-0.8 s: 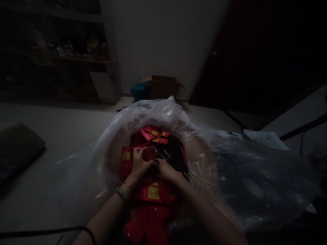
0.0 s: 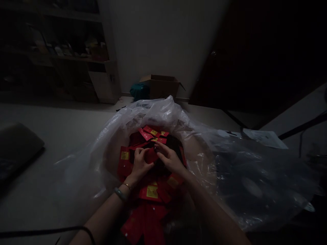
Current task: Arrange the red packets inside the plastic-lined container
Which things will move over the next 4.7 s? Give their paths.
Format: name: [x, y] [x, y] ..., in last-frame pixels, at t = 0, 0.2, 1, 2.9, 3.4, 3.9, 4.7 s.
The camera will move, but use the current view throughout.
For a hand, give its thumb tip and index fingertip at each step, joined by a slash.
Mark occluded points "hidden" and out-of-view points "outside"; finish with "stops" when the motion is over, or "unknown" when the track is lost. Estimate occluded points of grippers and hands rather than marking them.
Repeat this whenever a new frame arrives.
red packet with yellow label: [151, 157] [148, 156] [153, 159] [157, 162] [159, 154] [157, 163] [157, 167]
left hand: [154, 160]/[150, 150] [153, 160]/[148, 149] [157, 160]/[153, 147] [156, 148]/[154, 149] [158, 149]/[153, 145] [157, 147]/[157, 149] [160, 150]/[158, 152]
right hand: [157, 154]/[154, 142] [153, 157]/[151, 151] [164, 154]/[161, 156] [160, 149]/[163, 150] [163, 146]/[165, 148] [160, 148]/[163, 150] [159, 150]/[161, 151]

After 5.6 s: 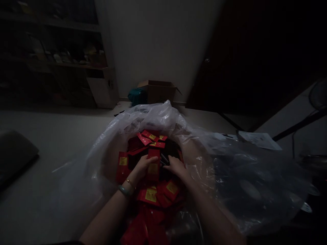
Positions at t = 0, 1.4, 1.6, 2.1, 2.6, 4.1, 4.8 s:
red packet with yellow label: [153, 166] [153, 175] [152, 176] [152, 175] [153, 177] [136, 212] [134, 211]
black handheld heat sealer with white cord: hidden [163, 160] [162, 160] [161, 157] [162, 158] [175, 172] [175, 172]
left hand: [159, 158]/[159, 158] [158, 154]/[159, 164] [160, 157]/[158, 164] [160, 160]/[157, 163] [159, 159]/[156, 164] [134, 225]/[145, 210] [135, 217]/[145, 215]

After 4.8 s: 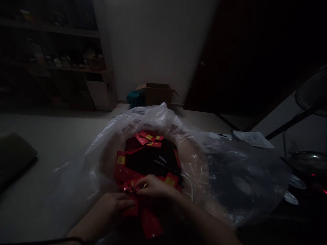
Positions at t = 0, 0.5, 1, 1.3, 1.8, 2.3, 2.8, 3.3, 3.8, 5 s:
red packet with yellow label: [131, 206] [137, 206] [144, 207] [141, 215] [139, 215] stops
black handheld heat sealer with white cord: [166, 165] [166, 165] [166, 165] [166, 165] [166, 165] [166, 165] [161, 160] [165, 157] [170, 154] hidden
left hand: [131, 209]/[141, 208] [139, 199]/[149, 199] [136, 207]/[147, 204] [132, 212]/[150, 204] [131, 201]/[142, 195] [151, 163]/[154, 162] [143, 160]/[147, 157] [141, 158]/[143, 153] [142, 159]/[142, 152] [140, 158]/[138, 156]
right hand: [137, 194]/[130, 192] [137, 193]/[131, 191] [139, 194]/[132, 195] [140, 196]/[134, 197] [142, 184]/[138, 182] [161, 163]/[159, 157] [163, 170]/[163, 159] unknown

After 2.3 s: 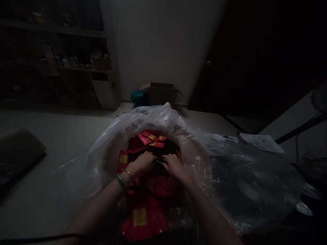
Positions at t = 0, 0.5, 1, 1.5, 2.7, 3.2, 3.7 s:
black handheld heat sealer with white cord: [162, 163] [163, 161] [168, 158] [172, 155] hidden hidden hidden
left hand: [153, 164]/[156, 163] [145, 160]/[149, 157] [143, 158]/[145, 153] [144, 159]/[144, 152] [142, 158]/[140, 155] [144, 157]/[143, 153] [140, 156]/[142, 149]
right hand: [163, 164]/[161, 158] [165, 171]/[165, 160] unknown

